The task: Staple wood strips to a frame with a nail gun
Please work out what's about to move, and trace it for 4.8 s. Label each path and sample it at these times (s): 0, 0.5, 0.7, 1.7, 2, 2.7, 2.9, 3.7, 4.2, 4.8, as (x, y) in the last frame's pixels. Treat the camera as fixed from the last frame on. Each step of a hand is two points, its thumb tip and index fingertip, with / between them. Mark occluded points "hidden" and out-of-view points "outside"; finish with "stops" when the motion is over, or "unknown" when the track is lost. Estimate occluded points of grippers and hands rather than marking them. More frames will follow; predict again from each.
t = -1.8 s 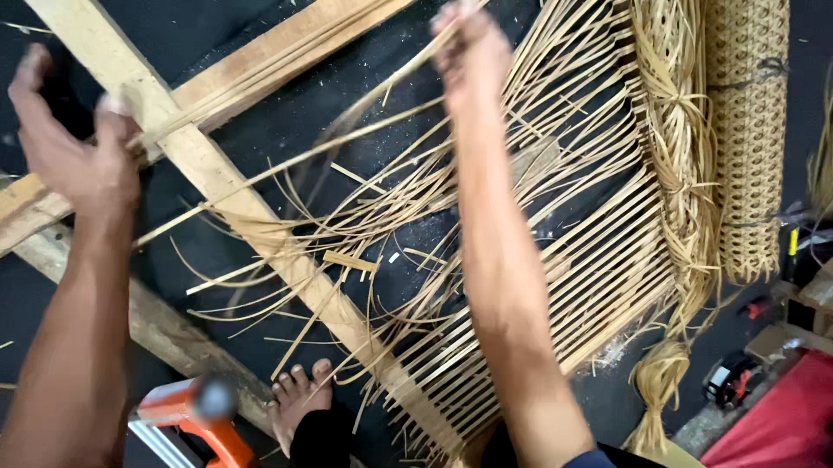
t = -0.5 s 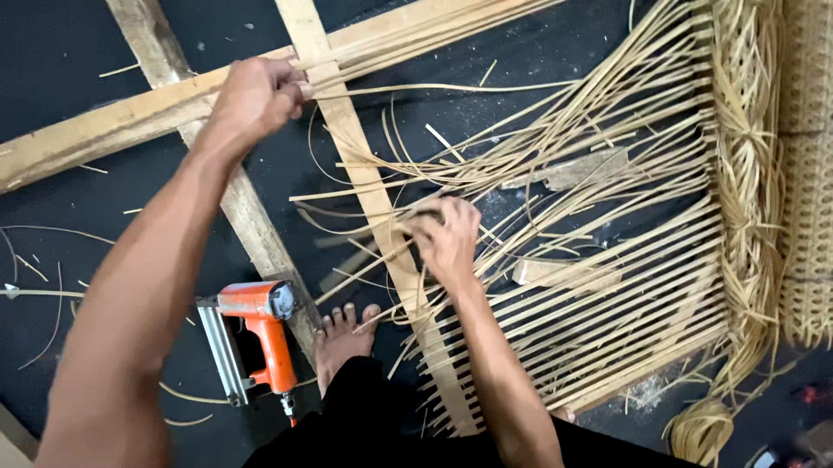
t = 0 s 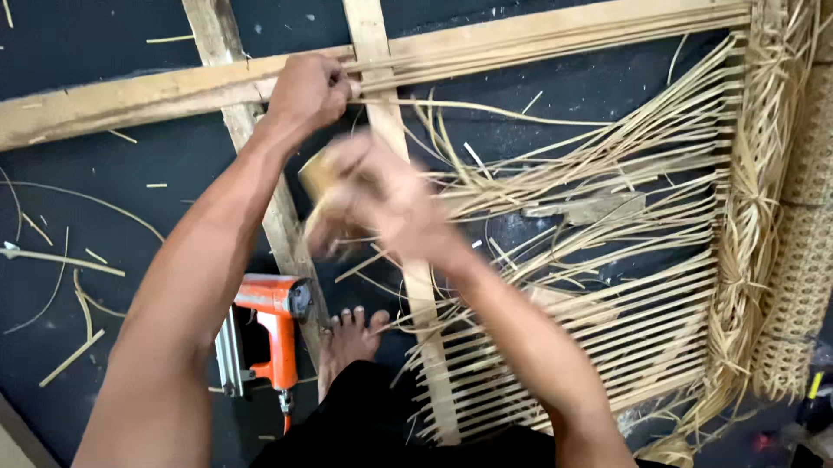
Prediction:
orange pneumatic nail gun: (271, 325) (271, 325) (271, 325) (271, 325) (271, 325) (271, 325) (271, 325) (271, 325) (274, 333) (281, 343)
small wooden spacer with cross sticks: (321, 175) (378, 93) (378, 80) (385, 91) (384, 91) (383, 92) (384, 93) (414, 79) stops
left hand: (346, 87)/(332, 104) (341, 93)/(337, 108) (343, 94)/(345, 105) (356, 96)/(353, 107) (355, 99)/(359, 103) (360, 97)/(353, 105) (361, 98)/(345, 108) (356, 96)/(351, 104) (357, 99)/(340, 109) (351, 100)/(339, 111)
right hand: (334, 194)/(321, 180) (400, 112)/(401, 64) (408, 69)/(391, 50) (390, 82)/(393, 30) (386, 84)/(394, 30) (400, 69)/(386, 19) (403, 65)/(387, 20) (302, 301)/(318, 296) (256, 350)/(299, 294) (265, 364)/(293, 336)

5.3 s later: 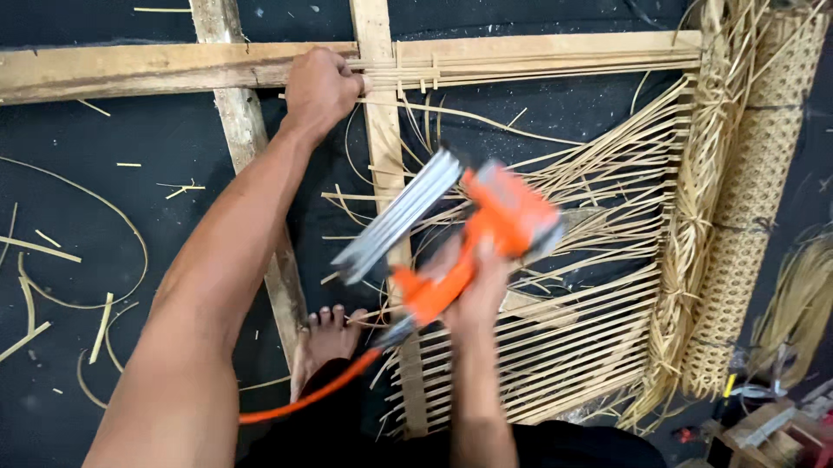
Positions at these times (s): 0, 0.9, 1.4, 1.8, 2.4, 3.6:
orange pneumatic nail gun: (475, 241) (427, 96) (429, 88) (424, 91) (436, 101) (408, 193)
right hand: (471, 243)/(449, 254) (412, 129)/(422, 133) (417, 125)/(424, 128) (413, 126)/(412, 126) (424, 140)/(428, 145) (387, 219)/(388, 216)

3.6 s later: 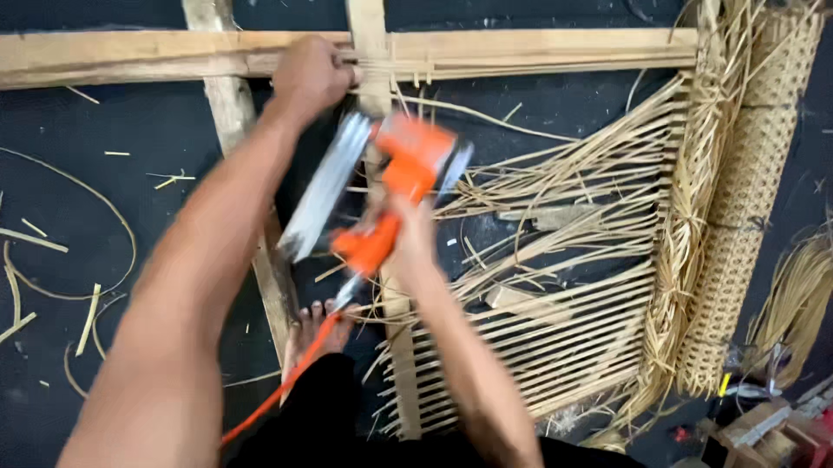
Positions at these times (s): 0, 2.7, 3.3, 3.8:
orange pneumatic nail gun: (397, 185) (278, 298) stops
bunch of thin rattan strips: hidden (565, 131) (584, 78) (562, 90)
left hand: (347, 82)/(335, 86) (318, 0)/outside outside (430, 110)/(436, 117)
right hand: (375, 210)/(376, 207) (644, 104)/(646, 105) (499, 80)/(488, 84) (362, 128)/(362, 119)

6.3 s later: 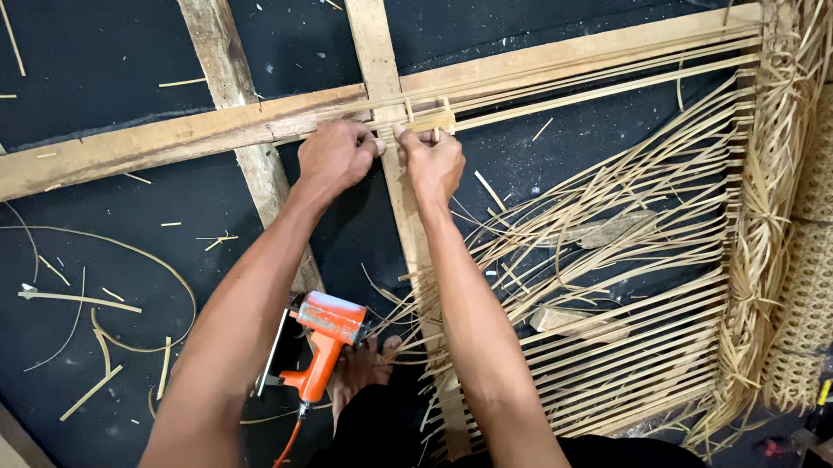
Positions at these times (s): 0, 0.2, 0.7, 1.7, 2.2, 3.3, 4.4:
orange pneumatic nail gun: (323, 343) (323, 343) (323, 343) (322, 340) (459, 303) (437, 164) (437, 170)
right hand: (403, 134)/(407, 140) (402, 133)/(412, 141) (403, 133)/(412, 142) (300, 360)/(324, 355) (424, 315)/(440, 305) (415, 207)/(416, 202) (415, 210)/(415, 212)

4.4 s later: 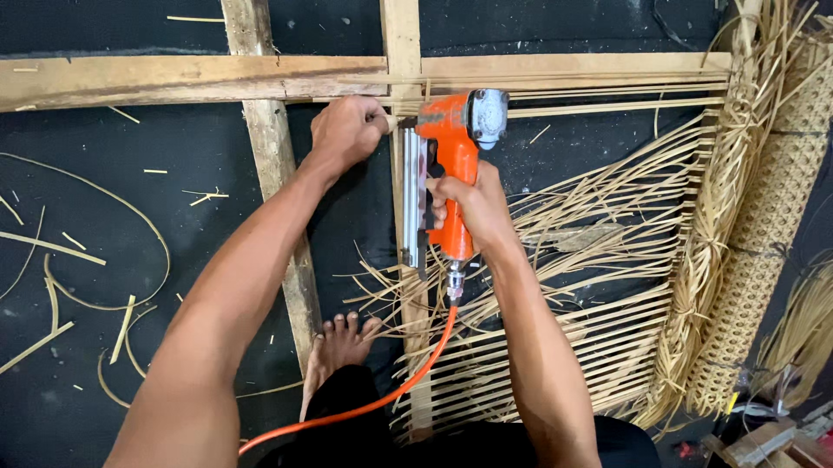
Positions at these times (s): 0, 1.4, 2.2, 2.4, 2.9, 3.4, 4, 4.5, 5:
orange pneumatic nail gun: (452, 156) (337, 285) (344, 282) stops
bunch of thin rattan strips: hidden hidden hidden hidden (572, 163) (583, 157) (625, 159) (583, 159) (595, 139)
left hand: (383, 122)/(385, 129) (423, 103)/(427, 61) (322, 35)/(309, 70) (325, 38)/(320, 68) (459, 18)/(446, 1) (477, 18)/(446, 2) (504, 95)/(501, 92) (441, 189)/(438, 187) (379, 150)/(388, 166)
right hand: (434, 190)/(433, 192) (331, 319)/(338, 287) unknown

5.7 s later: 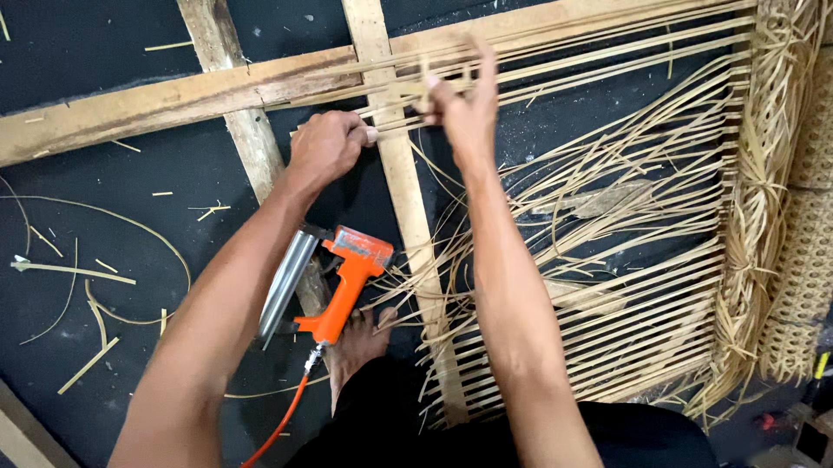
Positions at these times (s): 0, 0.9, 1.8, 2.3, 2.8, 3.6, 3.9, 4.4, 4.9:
orange pneumatic nail gun: (349, 276) (349, 276) (349, 276) (349, 276) (349, 276) (348, 273) (398, 302) (430, 149) (423, 150)
small wooden spacer with cross sticks: (444, 88) hidden (402, 113) (396, 117) (394, 116) (418, 111) (418, 111) hidden hidden
bunch of thin rattan strips: (573, 82) (577, 100) (573, 85) (575, 80) (571, 80) (560, 83) (555, 82) (561, 82) (562, 81)
left hand: (367, 133)/(368, 143) (464, 139)/(456, 142) (379, 145)/(378, 153) (372, 135)/(375, 144) (365, 142)/(371, 148) (368, 137)/(373, 140) stops
right hand: (435, 86)/(466, 37) (400, 158)/(401, 155) (413, 112)/(418, 96) (402, 111)/(408, 99) (392, 112)/(413, 95) (321, 300)/(347, 296) (375, 311)/(373, 296) (437, 158)/(421, 208) (420, 156)/(403, 179)

